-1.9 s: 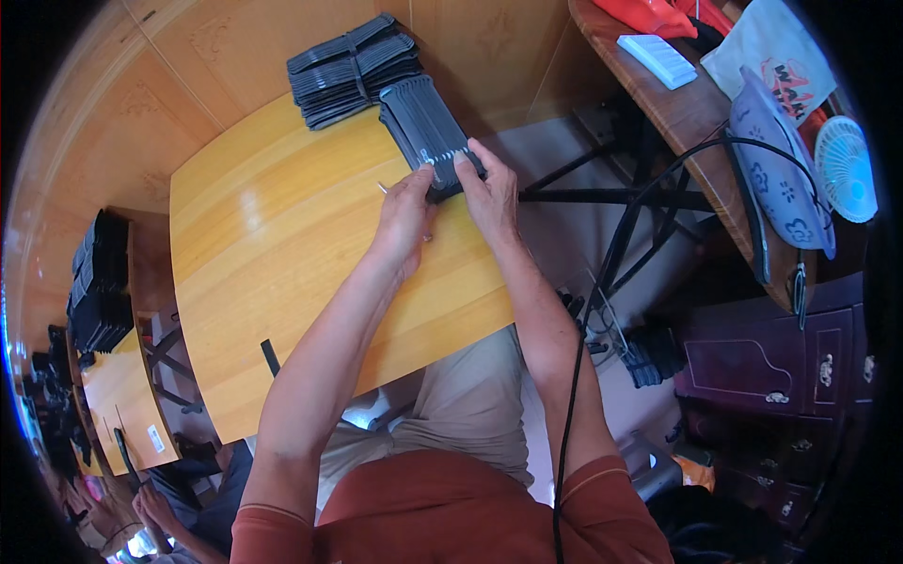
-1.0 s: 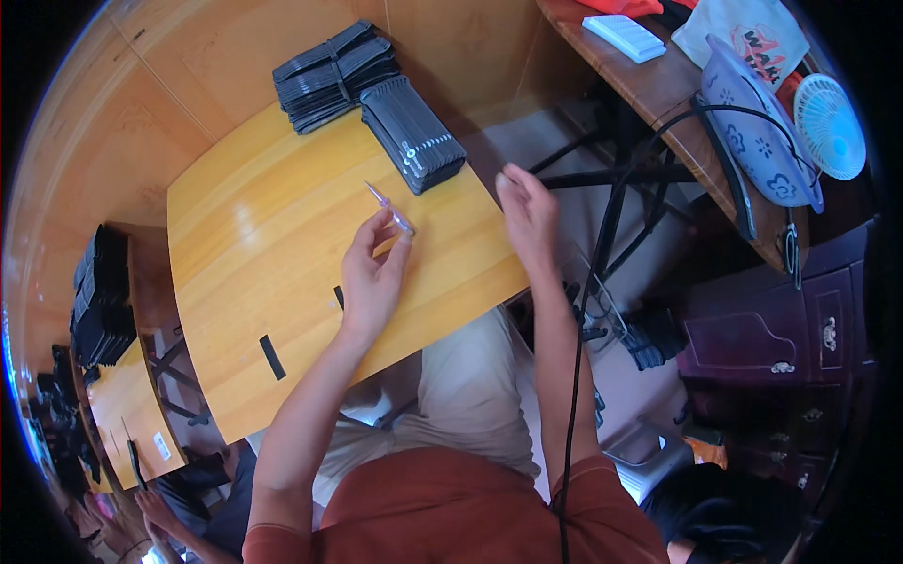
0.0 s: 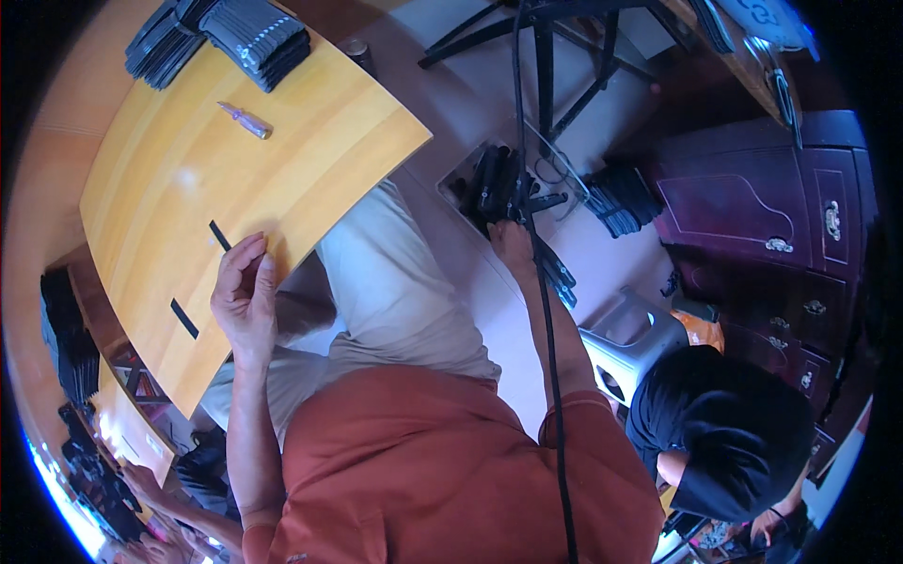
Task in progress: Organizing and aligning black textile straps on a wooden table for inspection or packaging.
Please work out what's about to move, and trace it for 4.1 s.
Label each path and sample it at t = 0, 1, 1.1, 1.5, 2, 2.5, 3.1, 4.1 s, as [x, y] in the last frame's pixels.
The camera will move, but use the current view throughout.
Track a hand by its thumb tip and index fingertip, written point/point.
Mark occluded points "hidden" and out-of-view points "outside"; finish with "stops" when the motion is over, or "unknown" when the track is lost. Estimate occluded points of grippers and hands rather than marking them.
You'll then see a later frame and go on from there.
left hand: [265, 260]/[264, 243] [280, 256]/[276, 242] [287, 253]/[283, 239] [288, 251]/[284, 237] [294, 253]/[287, 239] [297, 262]/[290, 250] [300, 262]/[292, 248] [409, 305]/[405, 265]
right hand: [491, 234]/[499, 228] [523, 251]/[529, 240] [531, 262]/[537, 250] [536, 283]/[546, 278] [531, 262]/[542, 252] [477, 212]/[465, 195] [512, 174]/[511, 167] [513, 289]/[516, 268]

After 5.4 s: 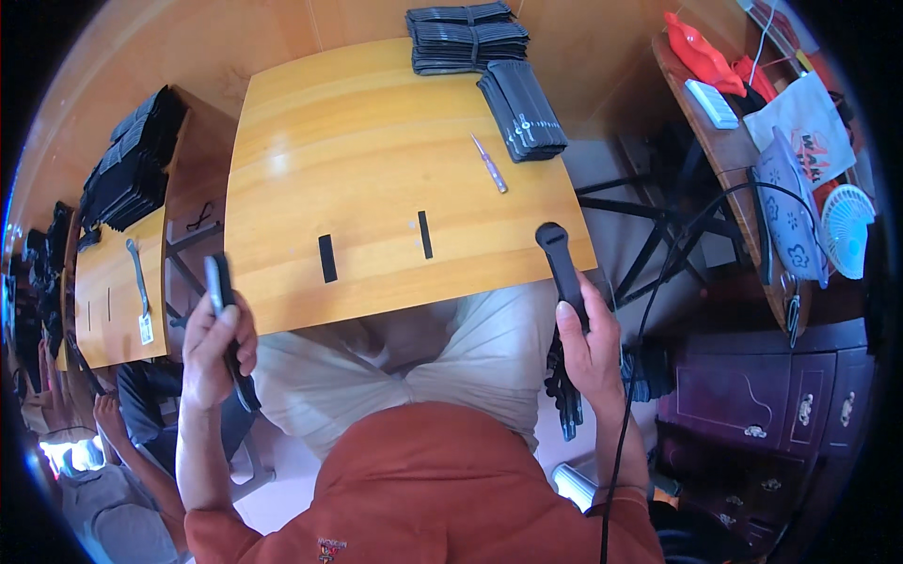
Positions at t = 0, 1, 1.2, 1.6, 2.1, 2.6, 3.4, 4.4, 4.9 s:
bundle of long black straps: [230, 331] [293, 353] [297, 352] [323, 360] [332, 360] [345, 346] [352, 346] [327, 349] [345, 338]
bundle of short black straps: [563, 275] [561, 213] [563, 209] [553, 185] [555, 203] [563, 298] [591, 358] [514, 373] [515, 332]
left hand: [226, 306]/[240, 305] [272, 325]/[294, 318] [276, 323]/[298, 316] [309, 340]/[327, 331] [344, 382]/[349, 361] [360, 369]/[366, 350] [368, 367]/[371, 347] [342, 387]/[349, 371] [357, 381]/[357, 367]
right hand: [564, 307]/[572, 272] [573, 240]/[580, 230] [576, 232]/[586, 223] [520, 205]/[529, 186] [550, 236]/[560, 215] [559, 311]/[570, 282] [588, 368]/[594, 342] [512, 375]/[517, 357] [512, 350]/[520, 335]

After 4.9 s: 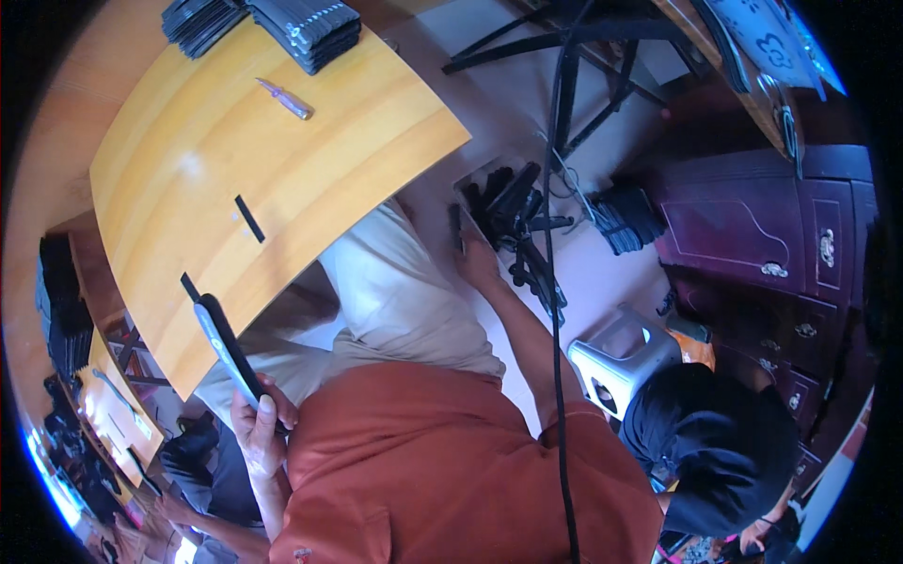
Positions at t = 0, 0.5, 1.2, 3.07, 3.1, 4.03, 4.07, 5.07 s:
small purple screwdriver: [285, 99] [285, 99] [284, 95] [246, 366] [245, 366] [236, 355] [232, 355] [247, 351]
bundle of long black straps: [237, 364] [228, 353] [209, 345] [199, 376] [198, 376] [195, 368] stops
bundle of short black straps: [457, 230] [431, 231] hidden hidden hidden hidden hidden hidden
left hand: [263, 399]/[267, 379] [241, 395]/[259, 368] [236, 376]/[235, 330] [234, 362]/[238, 339] [233, 361]/[237, 339] [233, 359]/[223, 338] [234, 359]/[224, 338] [239, 355]/[227, 332]
right hand: [459, 252]/[462, 232] [485, 162]/[481, 148] [311, 103]/[304, 84] [265, 359]/[235, 351] [264, 358]/[234, 350] [255, 356]/[227, 330] [258, 356]/[230, 332] [278, 349]/[253, 330]

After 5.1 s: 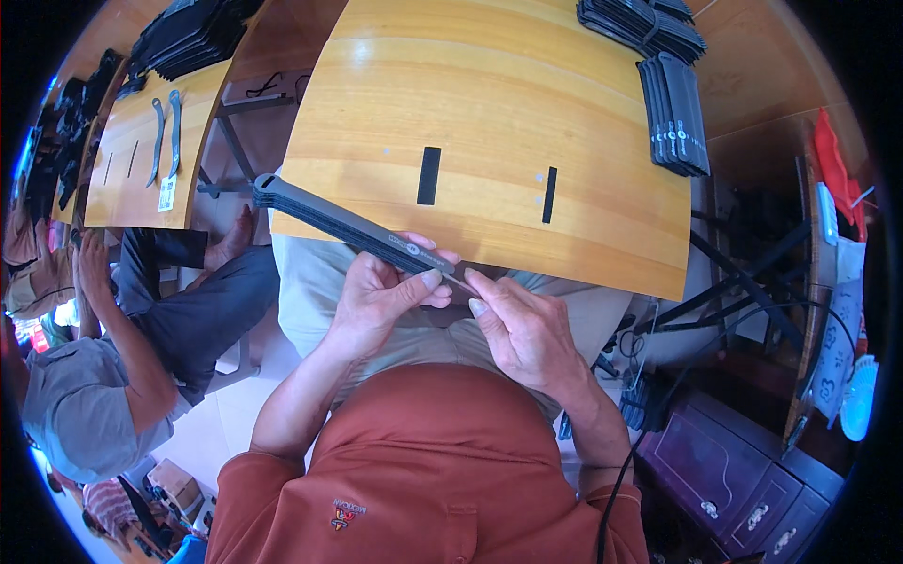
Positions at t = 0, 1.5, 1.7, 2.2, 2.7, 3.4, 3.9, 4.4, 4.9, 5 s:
small purple screwdriver: [463, 286] hidden hidden hidden hidden hidden [725, 160] [569, 42] [387, 100] [381, 101]
bundle of long black straps: [353, 228] [340, 247] [337, 235] [354, 239] [402, 230] [402, 212] [438, 296] [350, 265] [355, 261] [359, 261]
single black strap with logo: hidden hidden hidden hidden [447, 311] [428, 302] [604, 191] outside [388, 50] [383, 47]
left hand: [431, 274]/[432, 241] [436, 283]/[432, 258] [438, 280]/[426, 255] [440, 291]/[434, 274] [433, 342]/[430, 317] [420, 328]/[438, 305] [375, 361]/[387, 354] [354, 352]/[362, 338] [360, 346]/[367, 333] [362, 344]/[368, 331]
right hand: [478, 308]/[474, 272] [474, 305]/[455, 261] [470, 307]/[447, 262] [471, 309]/[453, 284] [487, 319]/[460, 299] [439, 323]/[436, 308] [676, 144]/[660, 147] [546, 22]/[550, 19] [384, 103]/[396, 97] [376, 104]/[391, 96]

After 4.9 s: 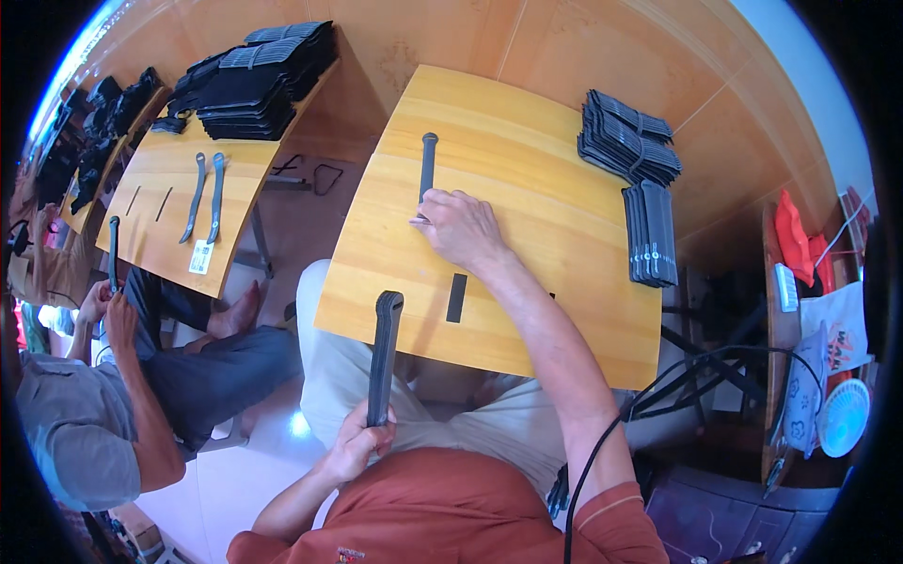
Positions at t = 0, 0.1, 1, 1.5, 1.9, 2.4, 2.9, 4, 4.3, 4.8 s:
small purple screwdriver: [420, 221] [415, 221] [388, 190] [406, 245] [425, 301] [454, 384] hidden hidden hidden hidden
bundle of long black straps: [382, 360] [386, 360] [362, 347] [333, 344] [342, 316] [369, 341] [361, 350] [378, 346] [377, 341] [416, 323]
single black strap with logo: [426, 175] [422, 171] [397, 152] stops
left hand: [383, 433]/[389, 422] [385, 431]/[390, 421] [364, 407]/[383, 404] [373, 394]/[387, 376] [396, 358]/[401, 341] [431, 375]/[432, 349] [434, 377]/[430, 349] [439, 386]/[439, 365] [448, 408]/[441, 388] [429, 415]/[432, 402]
right hand: [419, 224]/[428, 219] [411, 224]/[422, 217] [381, 198]/[392, 191] [412, 231]/[418, 222] [447, 363]/[438, 345] [459, 395]/[455, 373] [461, 390]/[454, 370] [465, 390]/[448, 373] [474, 405]/[451, 393] [480, 396]/[471, 384]

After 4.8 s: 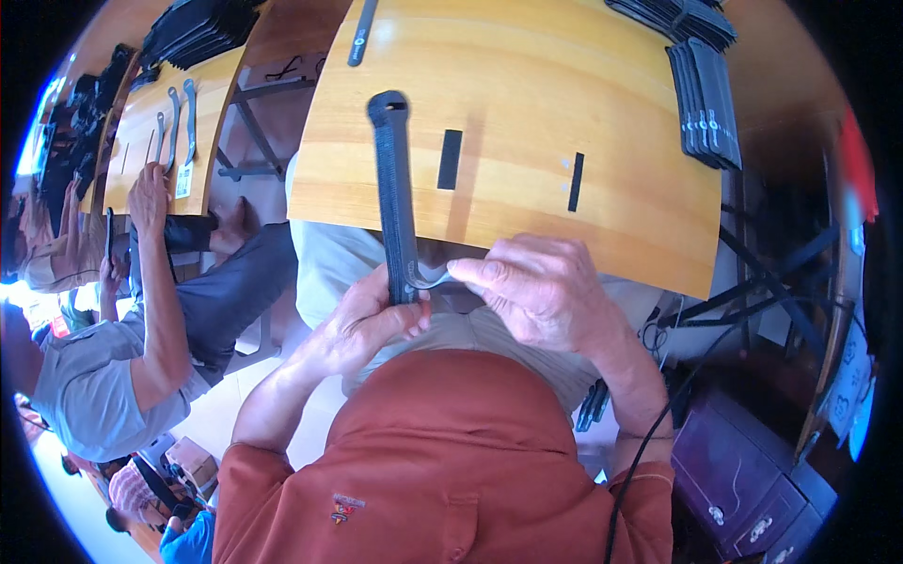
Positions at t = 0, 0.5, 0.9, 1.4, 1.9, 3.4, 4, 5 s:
small purple screwdriver: hidden [456, 302] [437, 177] [422, 86] hidden hidden hidden hidden
bundle of long black straps: [397, 197] [427, 224] [368, 256] [368, 251] [365, 243] [315, 223] [325, 247] [330, 249]
single black strap with logo: [429, 278] [424, 229] [654, 6] [424, 34] [397, 17] [393, 25] stops
left hand: [418, 311]/[424, 294] [419, 318]/[436, 300] [367, 324]/[370, 335] [370, 318]/[375, 331] [367, 308]/[374, 321] [374, 249]/[388, 224] [412, 273]/[415, 240] [415, 273]/[416, 240]
right hand: [475, 287]/[458, 270] [436, 301]/[432, 283] [701, 25]/[698, 23] [422, 89]/[430, 78] [393, 72]/[409, 60] [429, 285]/[412, 260] [448, 275]/[435, 253] [452, 287]/[435, 265]

